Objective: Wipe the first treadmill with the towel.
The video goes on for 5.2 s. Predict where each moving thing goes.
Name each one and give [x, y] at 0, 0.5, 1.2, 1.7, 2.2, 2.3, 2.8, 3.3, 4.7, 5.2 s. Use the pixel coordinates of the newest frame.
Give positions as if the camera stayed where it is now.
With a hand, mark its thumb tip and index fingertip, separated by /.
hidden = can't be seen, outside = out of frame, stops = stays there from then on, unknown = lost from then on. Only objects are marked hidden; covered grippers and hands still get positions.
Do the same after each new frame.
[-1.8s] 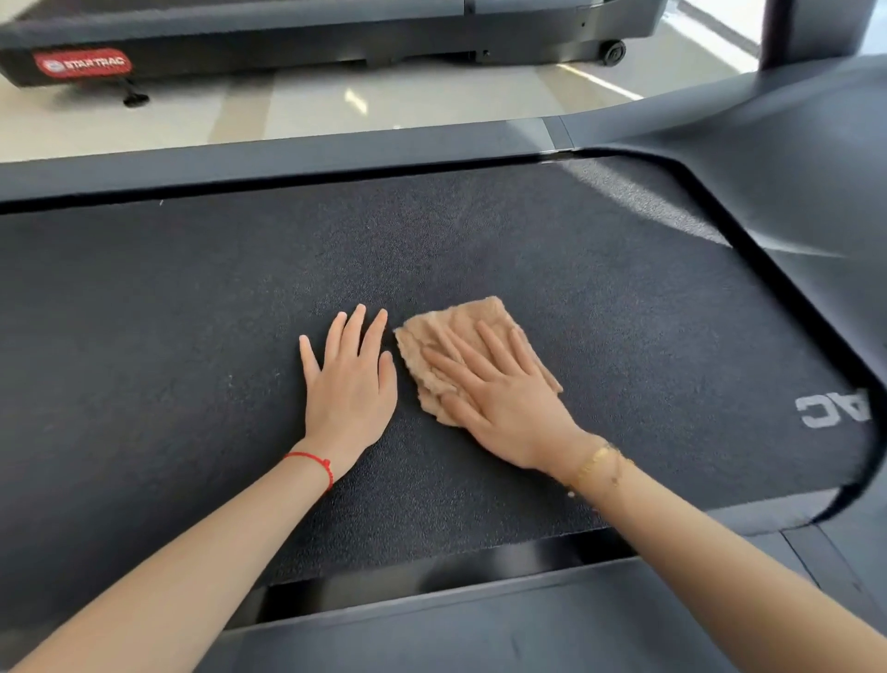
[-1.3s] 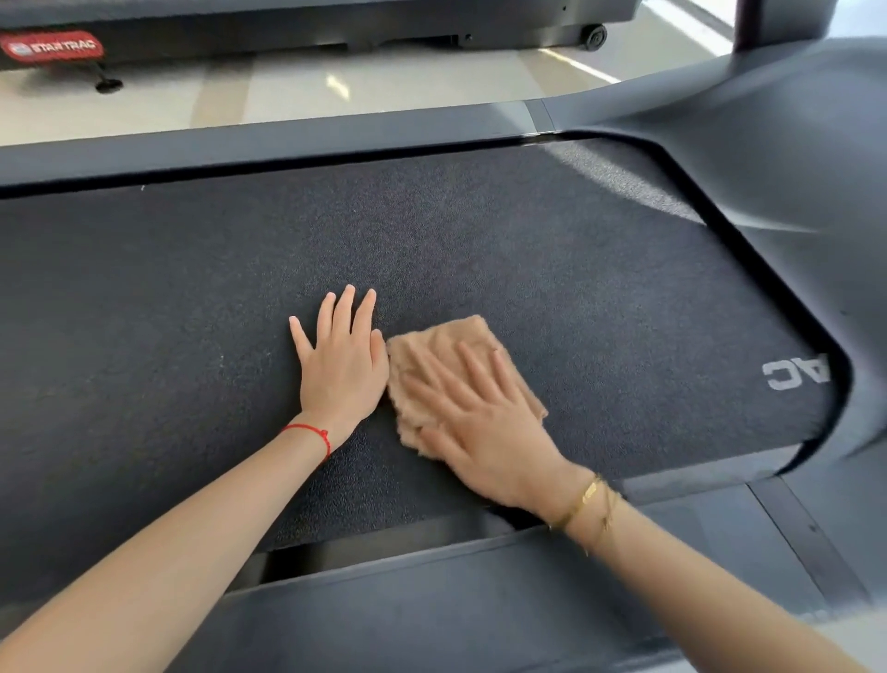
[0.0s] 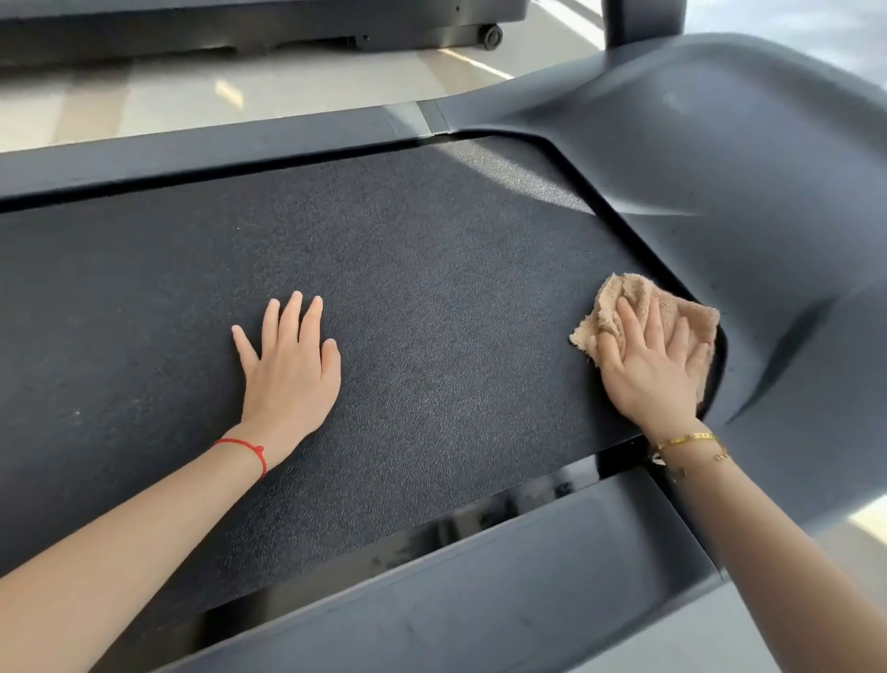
tan towel: [646, 327] [534, 241] [365, 186] [319, 214] [269, 325] [317, 316] [135, 494] [100, 549] outside outside
left hand: [325, 342]/[312, 299] [361, 305]/[346, 264] [364, 296]/[346, 260] [201, 357]/[191, 306] [34, 441]/[29, 376] [24, 449]/[21, 384] [28, 451]/[29, 389] [25, 453]/[28, 393] outside outside
right hand: [609, 335]/[623, 300] [505, 247]/[506, 219] [339, 200]/[330, 180] [289, 216]/[283, 202] [249, 339]/[249, 296] [285, 331]/[298, 292] [108, 530]/[127, 460] [63, 596]/[50, 520] outside outside

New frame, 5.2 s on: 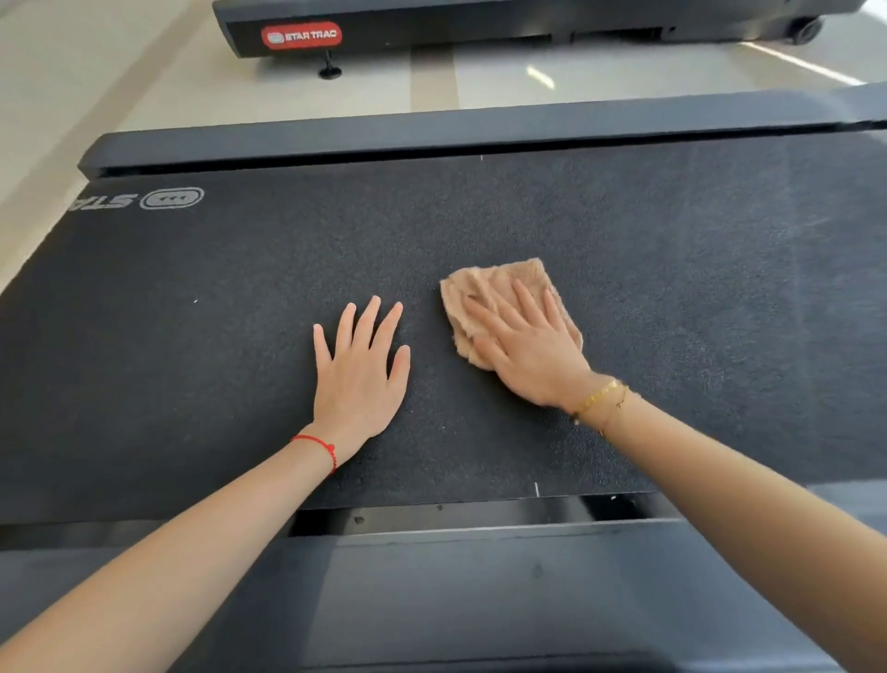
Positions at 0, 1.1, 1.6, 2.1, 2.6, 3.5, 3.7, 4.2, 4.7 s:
tan towel: [510, 315] [504, 319] [490, 176] [499, 169] [450, 245] [558, 365] [536, 380] [608, 397] [549, 235]
left hand: [399, 346]/[393, 303] [383, 315]/[371, 274] [384, 291]/[372, 255] [386, 292]/[375, 255] [384, 296]/[375, 258] [372, 367]/[366, 321] [374, 368]/[368, 321] [374, 368]/[367, 324] [395, 333]/[387, 289]
right hand: [480, 333]/[467, 294] [477, 339]/[466, 295] [462, 177]/[467, 160] [476, 175]/[480, 153] [426, 260]/[418, 234] [524, 380]/[519, 333] [498, 398]/[491, 350] [568, 411]/[568, 360] [509, 247]/[520, 216]

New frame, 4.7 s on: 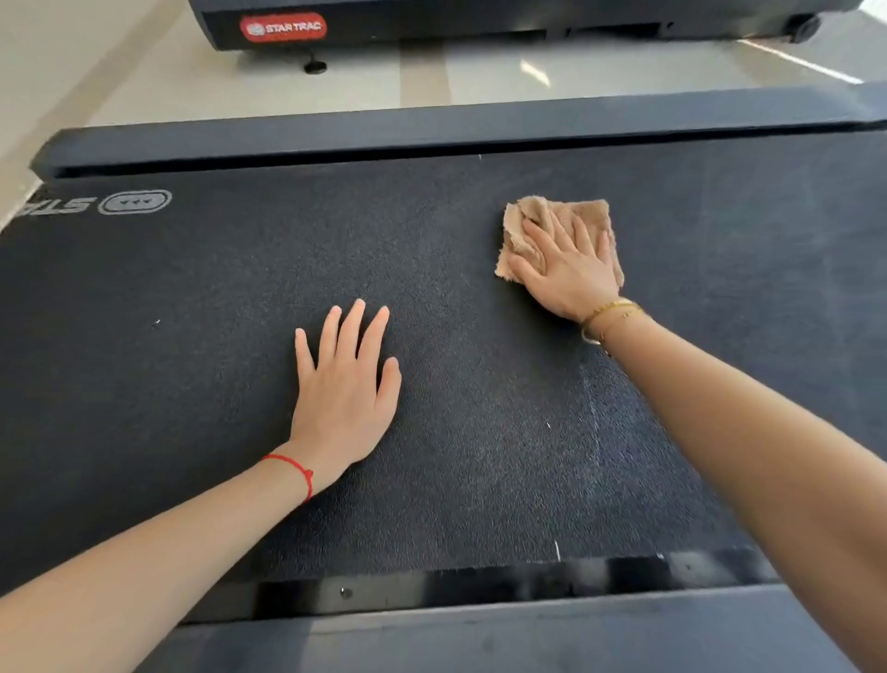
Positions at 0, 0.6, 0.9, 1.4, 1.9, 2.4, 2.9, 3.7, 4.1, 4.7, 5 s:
tan towel: [560, 244] [432, 291] [433, 295] [159, 401] [94, 449] [29, 427] [149, 258] [42, 276] [8, 462] [141, 436] [203, 423]
left hand: [388, 359]/[378, 307] [389, 357]/[378, 312] [297, 387]/[302, 328] [72, 397]/[84, 339] outside/[4, 346] outside outside outside outside [33, 436]/[48, 373] [63, 442]/[72, 381]
right hand: [516, 257]/[526, 223] [405, 321]/[388, 280] [402, 310]/[400, 268] [118, 443]/[121, 384] [59, 495]/[66, 434] outside [118, 277]/[123, 245] [1, 301]/[5, 264] outside [124, 430]/[185, 352] [199, 437]/[260, 388]

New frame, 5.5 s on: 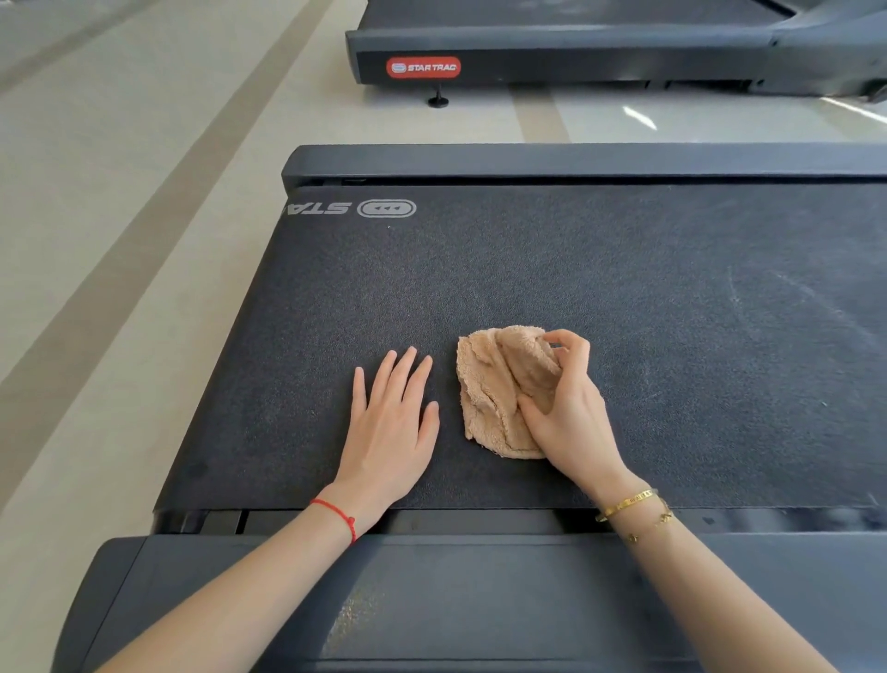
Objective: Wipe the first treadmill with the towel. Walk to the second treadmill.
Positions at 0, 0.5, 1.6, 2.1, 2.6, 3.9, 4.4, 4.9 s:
tan towel: [510, 391] [473, 396] hidden hidden hidden hidden outside outside
left hand: [431, 401]/[425, 355] [383, 388]/[386, 357] unknown
right hand: [525, 400]/[543, 346] [480, 388]/[491, 350] unknown

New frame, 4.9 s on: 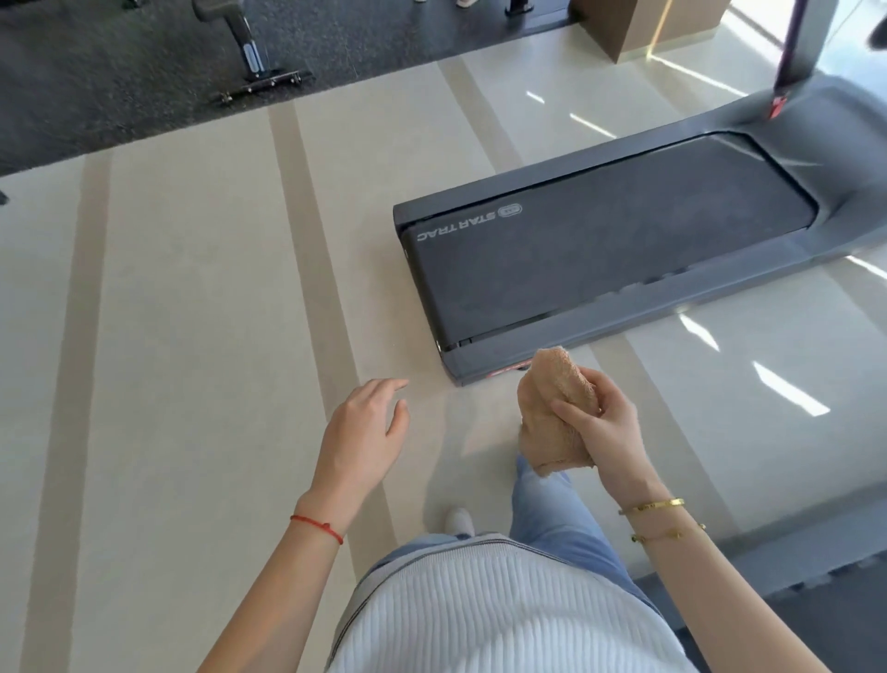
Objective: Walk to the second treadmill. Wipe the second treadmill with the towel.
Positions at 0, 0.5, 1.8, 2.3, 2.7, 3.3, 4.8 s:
tan towel: [557, 411] [560, 213] [503, 267] [503, 274] [509, 264] [482, 249] [479, 264]
left hand: [397, 401]/[404, 382] [467, 236]/[467, 229] [455, 290]/[452, 281] [455, 290]/[452, 281] [455, 291]/[452, 281] [452, 283]/[444, 271] [451, 287]/[445, 276]
right hand: [552, 405]/[562, 375] [558, 210]/[562, 190] [514, 265]/[515, 248] [488, 285]/[483, 269] [496, 265]/[494, 252] [470, 251]/[465, 241] [471, 270]/[460, 261]

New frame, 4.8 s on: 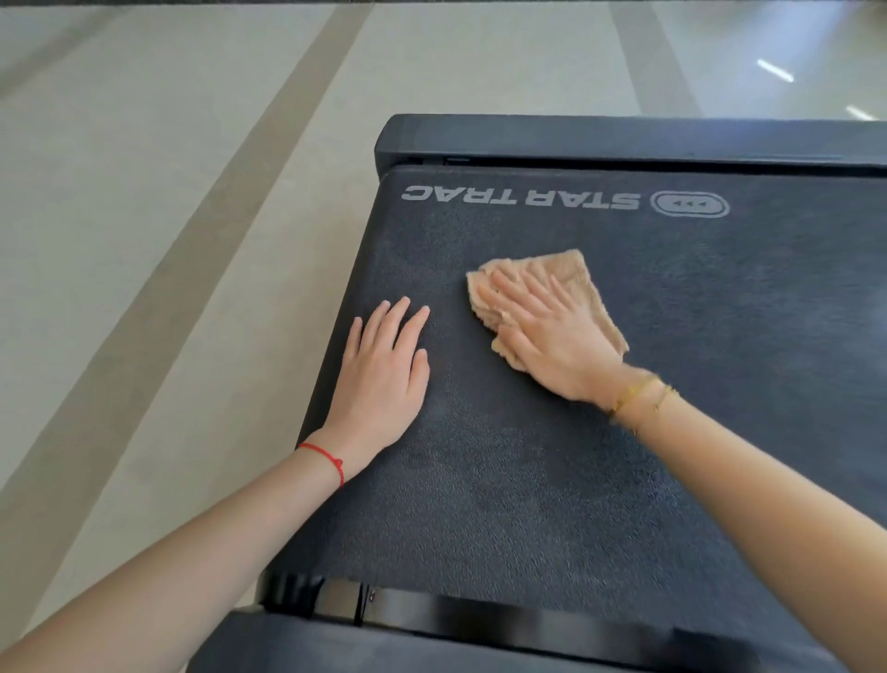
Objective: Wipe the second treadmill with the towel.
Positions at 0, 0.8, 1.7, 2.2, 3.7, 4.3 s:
tan towel: [543, 311] [473, 485] [580, 411] [618, 478] [658, 199] [693, 260]
left hand: [420, 349]/[420, 306] [343, 464]/[344, 409] [387, 432]/[388, 381] [492, 384]/[498, 336] [593, 348]/[584, 306] [587, 350]/[585, 307]
right hand: [508, 318]/[487, 279] [439, 526]/[396, 478] [527, 422]/[518, 364] [573, 500]/[566, 427] [626, 194]/[618, 172] [656, 263]/[636, 232]

